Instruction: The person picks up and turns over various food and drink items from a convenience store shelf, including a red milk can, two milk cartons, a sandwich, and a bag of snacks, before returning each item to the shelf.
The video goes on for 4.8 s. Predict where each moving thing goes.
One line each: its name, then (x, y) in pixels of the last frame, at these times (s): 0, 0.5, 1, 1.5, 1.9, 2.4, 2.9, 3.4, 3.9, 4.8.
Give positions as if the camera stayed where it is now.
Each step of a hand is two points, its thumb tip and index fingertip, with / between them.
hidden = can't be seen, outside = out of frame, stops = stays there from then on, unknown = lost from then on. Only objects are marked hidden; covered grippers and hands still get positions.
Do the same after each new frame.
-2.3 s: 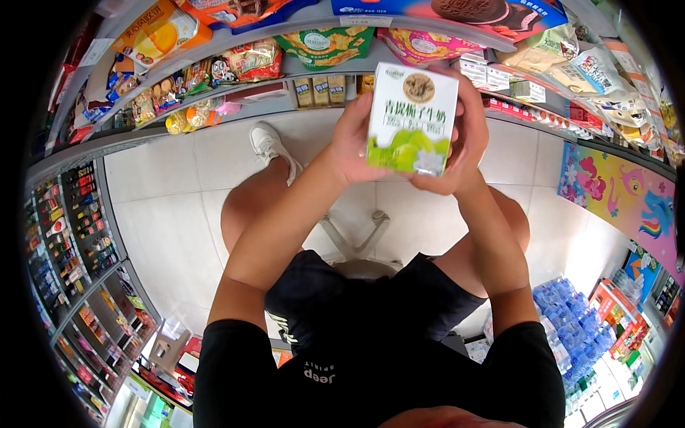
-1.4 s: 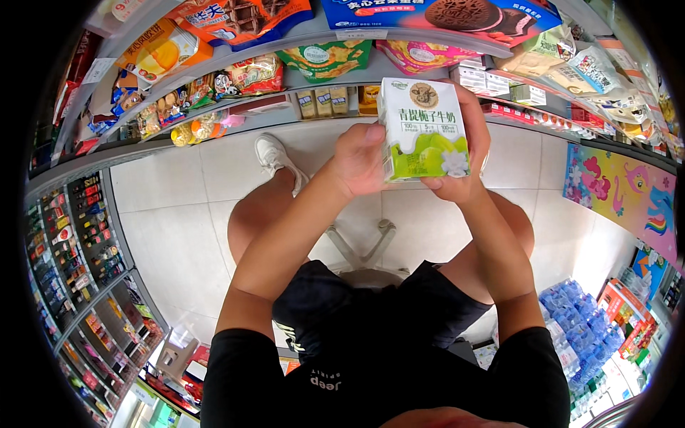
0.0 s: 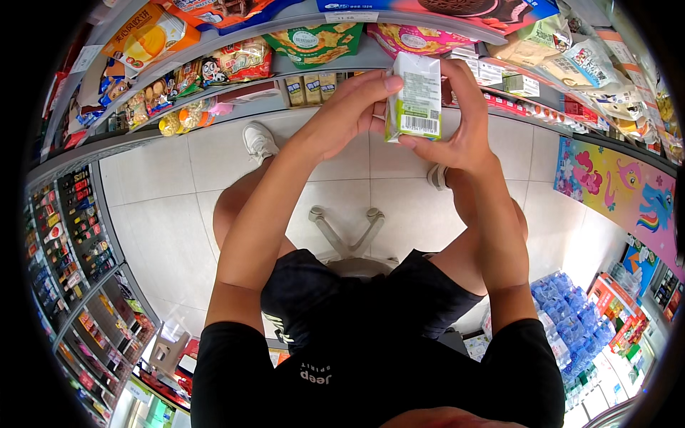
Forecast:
white and green milk carton: (415, 98) (406, 88) (419, 93) (418, 83) (434, 86) (436, 98) (442, 105) (431, 100) (432, 98) (427, 95)
left hand: (397, 73)/(413, 85) (414, 115)/(404, 64) (420, 127)/(404, 63) (427, 122)/(393, 61) (404, 87)/(402, 64) (408, 95)/(408, 80) (411, 106)/(422, 80) (425, 123)/(424, 88) (409, 84)/(417, 89) (417, 114)/(417, 71)
right hand: (406, 135)/(428, 56) (405, 131)/(436, 50) (406, 134)/(425, 52) (401, 117)/(422, 49) (463, 70)/(441, 51) (466, 57)/(434, 66) (485, 62)/(427, 58) (486, 63)/(417, 41) (454, 59)/(410, 55) (421, 92)/(435, 45)

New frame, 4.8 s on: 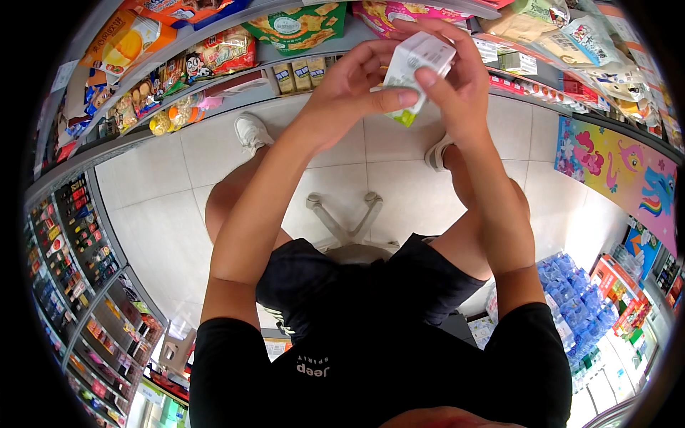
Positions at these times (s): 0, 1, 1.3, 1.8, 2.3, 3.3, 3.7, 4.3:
white and green milk carton: (417, 73) (416, 74) (418, 74) (425, 68) (440, 82) (444, 98) (517, 91) (531, 70)
left hand: (407, 94)/(406, 49) (396, 97)/(407, 47) (394, 100)/(406, 51) (404, 94)/(415, 62) (433, 111)/(428, 70) (416, 109)/(445, 74) (412, 106)/(421, 73) (392, 108)/(397, 85)
right hand: (410, 70)/(424, 21) (376, 90)/(444, 35) (373, 95)/(440, 37) (395, 79)/(442, 34) (434, 88)/(455, 56) (461, 92)/(443, 104) (517, 90)/(539, 86) (521, 69)/(546, 66)

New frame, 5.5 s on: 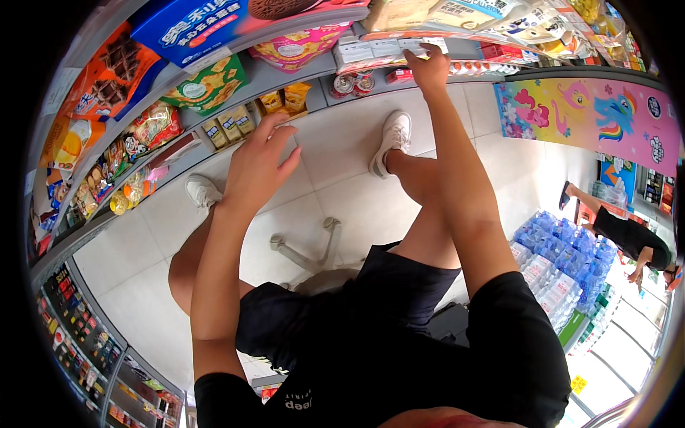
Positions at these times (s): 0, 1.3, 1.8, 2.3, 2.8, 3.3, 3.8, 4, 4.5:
left hand: (297, 149)/(291, 130) (245, 307)/(249, 303) (316, 245)/(321, 244) (329, 256)/(333, 255) (326, 264)/(329, 257) (369, 272)/(366, 261) (311, 202)/(293, 191) (504, 9)/outside unknown
right hand: (402, 50)/(423, 43) (380, 250)/(377, 249) (404, 219)/(400, 221) (428, 210)/(424, 213) (444, 217)/(439, 220) (460, 201)/(457, 204) (523, 119)/(516, 120) (529, 125)/(531, 117) (535, 139)/(534, 137)

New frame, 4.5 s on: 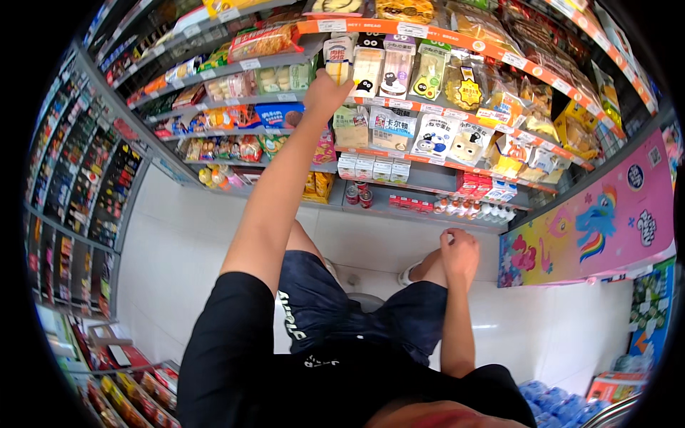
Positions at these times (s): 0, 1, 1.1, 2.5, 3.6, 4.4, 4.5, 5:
wrapped triangular sandwich with red and blue label: (338, 61) (376, 169) (389, 166) (387, 170) (384, 165) (379, 146) (382, 147) (386, 159)
left hand: (351, 79)/(328, 75) (366, 182)/(381, 164) (366, 183)/(387, 165) (342, 189)/(382, 166) (357, 179)/(393, 169) (388, 167)/(371, 142) (389, 168)/(373, 143) (383, 156)/(378, 142)
right hand: (448, 231)/(451, 232) (427, 184)/(420, 181) (422, 167)/(412, 168) (409, 176)/(386, 167) (404, 165)/(383, 169) (385, 163)/(391, 146) (386, 162)/(391, 147) (395, 156)/(391, 156)

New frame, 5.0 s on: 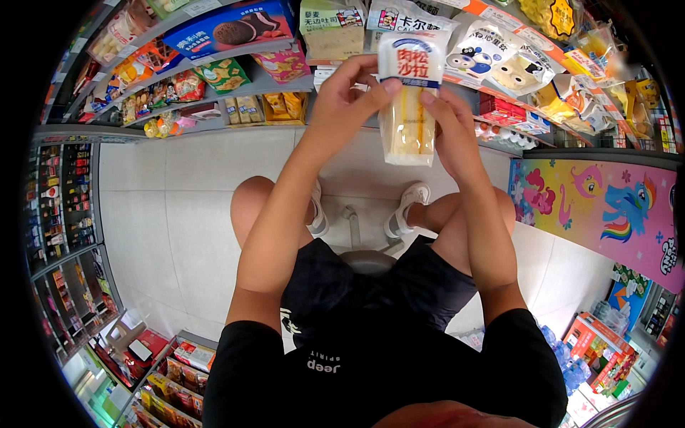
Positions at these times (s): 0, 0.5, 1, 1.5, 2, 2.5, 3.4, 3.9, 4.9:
wrapped triangular sandwich with red and blue label: (410, 100) (388, 118) (385, 118) (377, 126) (381, 128) (402, 106) (395, 102) (393, 102) (406, 103)
left hand: (403, 92)/(387, 60) (366, 50)/(377, 68) (352, 46)/(370, 62) (376, 65)/(381, 69) (349, 53)/(372, 66) (374, 68)/(386, 75) (363, 55)/(378, 66) (359, 55)/(376, 66) (372, 80)/(385, 55)
right hand: (424, 90)/(412, 85) (394, 117)/(393, 120) (392, 115)/(390, 119) (384, 128)/(383, 125) (387, 125)/(386, 126) (415, 99)/(402, 101) (429, 107)/(401, 83) (429, 123)/(404, 85) (406, 140)/(429, 86)

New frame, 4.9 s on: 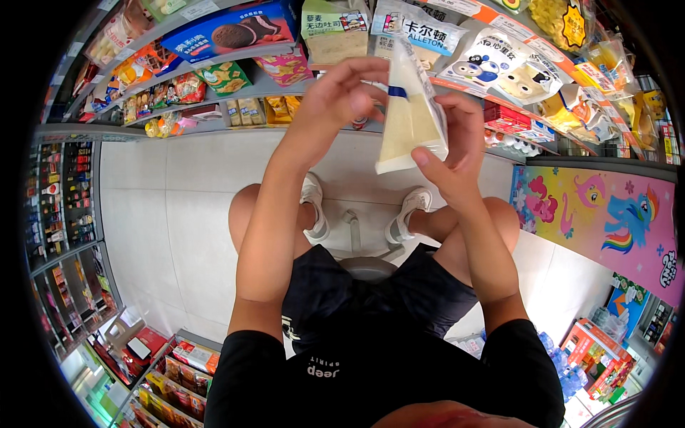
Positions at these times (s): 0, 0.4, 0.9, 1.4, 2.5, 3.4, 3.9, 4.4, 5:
wrapped triangular sandwich with red and blue label: (409, 116) (419, 95) (426, 97) (417, 89) (386, 103) (408, 60) (406, 92) outside outside
left hand: (374, 92)/(387, 63) (386, 128)/(402, 85) (362, 115)/(400, 94) (370, 105)/(401, 81) (351, 131)/(419, 89) (402, 124)/(397, 58) (419, 173)/(382, 100) (309, 31)/outside outside
right hand: (407, 154)/(434, 97) (395, 170)/(479, 129) (392, 175)/(440, 164) (398, 164)/(452, 146) (401, 171)/(394, 178) (417, 134)/(447, 77) (423, 146)/(406, 91) (434, 93)/(389, 77) (445, 97)/(402, 84)

